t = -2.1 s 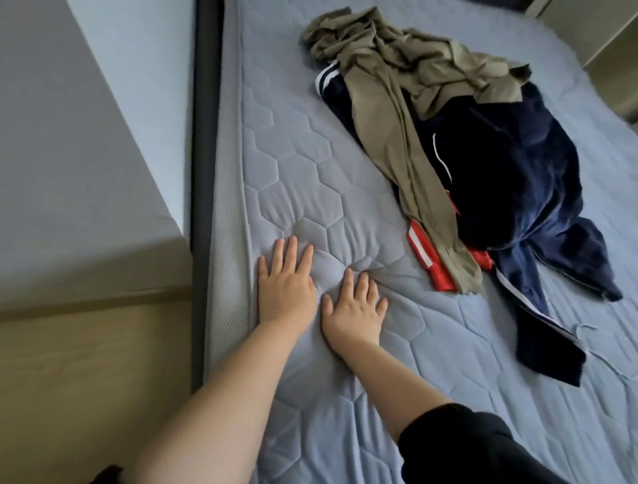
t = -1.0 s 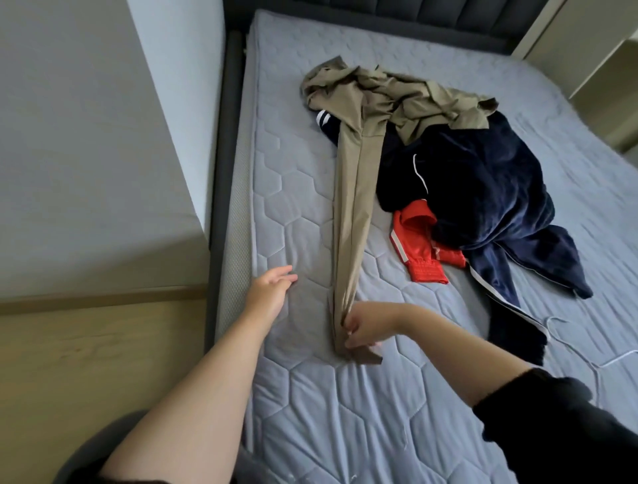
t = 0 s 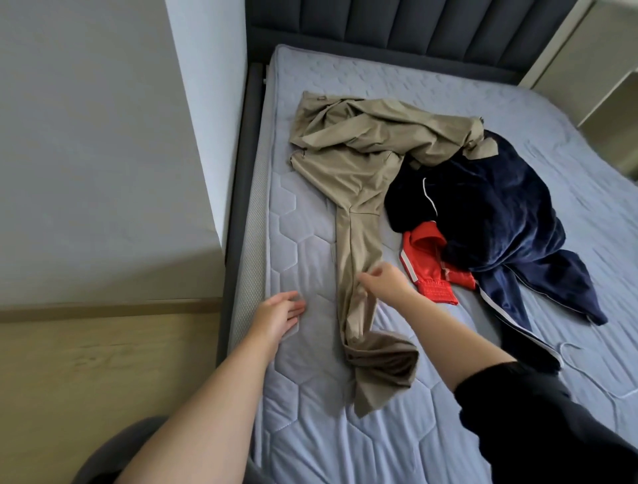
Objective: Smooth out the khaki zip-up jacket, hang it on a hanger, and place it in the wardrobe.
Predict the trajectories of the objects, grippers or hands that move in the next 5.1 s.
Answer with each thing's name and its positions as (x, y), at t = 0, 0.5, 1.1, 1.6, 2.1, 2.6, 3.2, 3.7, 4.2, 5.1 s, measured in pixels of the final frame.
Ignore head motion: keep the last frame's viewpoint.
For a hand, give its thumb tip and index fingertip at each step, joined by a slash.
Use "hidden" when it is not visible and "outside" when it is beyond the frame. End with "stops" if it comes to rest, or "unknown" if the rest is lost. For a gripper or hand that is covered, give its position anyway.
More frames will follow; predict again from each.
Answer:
khaki zip-up jacket: (371, 155) (358, 202) (353, 209) (349, 266) (348, 260) (347, 257) (352, 258) (316, 230) (241, 185) (205, 225)
left hand: (294, 307)/(298, 297) (281, 296)/(285, 292) (272, 287)/(267, 272) (282, 296)/(281, 280) (273, 288)/(275, 267) (273, 291)/(282, 271) (257, 230)/(273, 222) (192, 2)/(219, 38) unknown
right hand: (357, 279)/(366, 283) (361, 379)/(367, 380) (338, 301)/(338, 302) (345, 292)/(343, 300) (393, 255)/(385, 250) (329, 304)/(325, 299) (360, 252)/(351, 259) outside unknown

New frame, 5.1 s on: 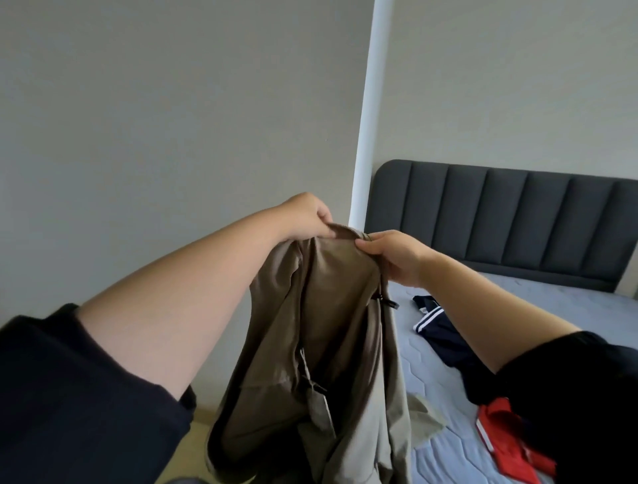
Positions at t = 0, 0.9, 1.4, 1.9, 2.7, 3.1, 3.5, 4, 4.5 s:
khaki zip-up jacket: (324, 364) (348, 372) (377, 369) (388, 386) (377, 408) (366, 377) (269, 296) (120, 286) (112, 319)
left hand: (333, 234)/(333, 234) (332, 250)/(328, 242) (365, 341)/(354, 336) (367, 348)/(371, 349) (352, 299)/(356, 307) (297, 262)/(302, 255) (159, 148)/(168, 144) outside outside
right hand: (353, 246)/(347, 253) (364, 241)/(357, 252) (399, 221)/(392, 225) (427, 229)/(424, 235) (414, 316)/(411, 325) (397, 247)/(392, 251) (320, 155)/(312, 156) (228, 138)/(223, 138) (215, 167)/(211, 176)

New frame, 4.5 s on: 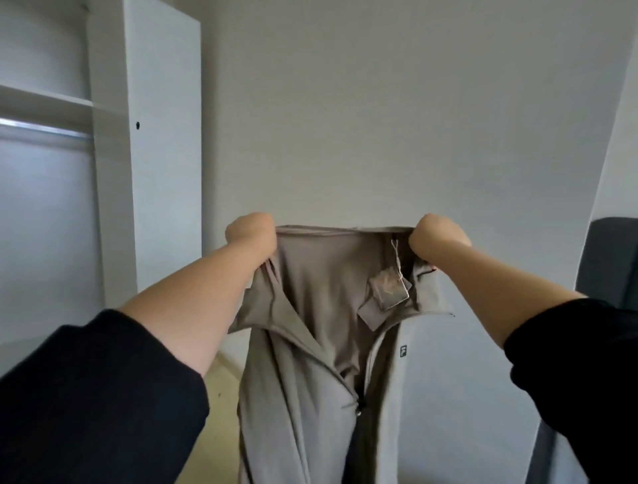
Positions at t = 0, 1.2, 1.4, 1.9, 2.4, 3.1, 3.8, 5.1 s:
khaki zip-up jacket: (331, 369) (372, 423) (375, 422) (386, 405) (447, 382) outside outside outside
left hand: (256, 246)/(263, 252) (365, 258)/(365, 291) (366, 294)/(367, 300) (329, 257)/(343, 253) (398, 221)/(404, 238) outside outside outside
right hand: (429, 239)/(425, 249) (454, 262)/(454, 260) (469, 261)/(464, 255) (475, 268)/(469, 272) (593, 245)/(584, 248) unknown

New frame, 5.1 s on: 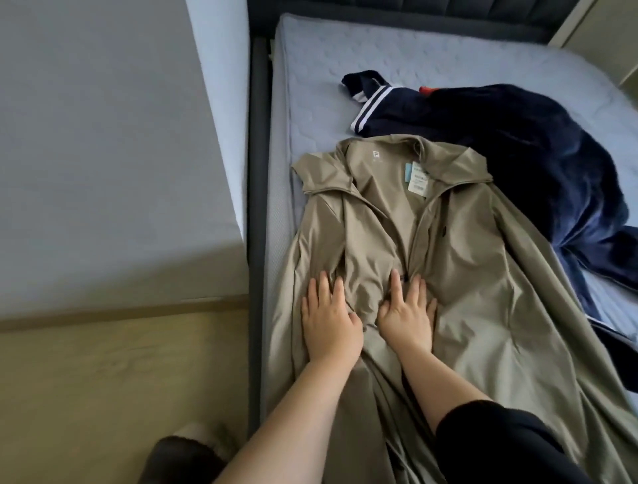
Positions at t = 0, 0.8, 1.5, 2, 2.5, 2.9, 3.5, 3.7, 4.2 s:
khaki zip-up jacket: (414, 304) (452, 354) (463, 357) (467, 363) (472, 357) (493, 378) (461, 362) (461, 379) (448, 368)
left hand: (348, 304)/(337, 270) (331, 422)/(263, 386) (221, 367)/(161, 343) (421, 473)/(400, 430) (337, 426)/(342, 368) (384, 424)/(398, 461) (296, 456)/(302, 429) outside/(352, 447) (377, 456)/(327, 417)
right hand: (387, 299)/(398, 270) (386, 419)/(389, 375) (381, 419)/(386, 370) (432, 482)/(426, 449) (562, 443)/(557, 448) outside/(554, 468) outside/(490, 471) outside (553, 481)/(589, 471)

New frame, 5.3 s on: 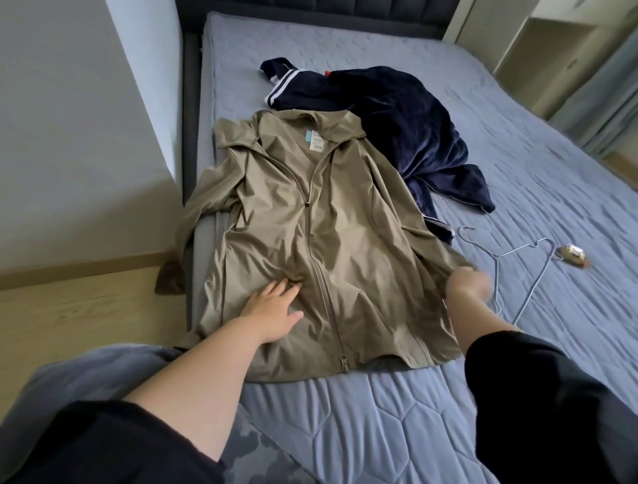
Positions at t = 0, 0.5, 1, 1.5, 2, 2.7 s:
khaki zip-up jacket: (319, 250) (303, 250) (305, 251) (297, 251) (300, 251) (303, 251)
left hand: (302, 307)/(300, 278) (274, 259)/(280, 269) (273, 272)/(287, 249) (288, 252)/(298, 246) (279, 270)/(276, 290) (308, 300)/(306, 303)
right hand: (465, 271)/(463, 276) (327, 245)/(337, 267) (350, 280)/(344, 296) (315, 267)/(312, 280) (297, 281)/(292, 285) (330, 250)/(319, 242)

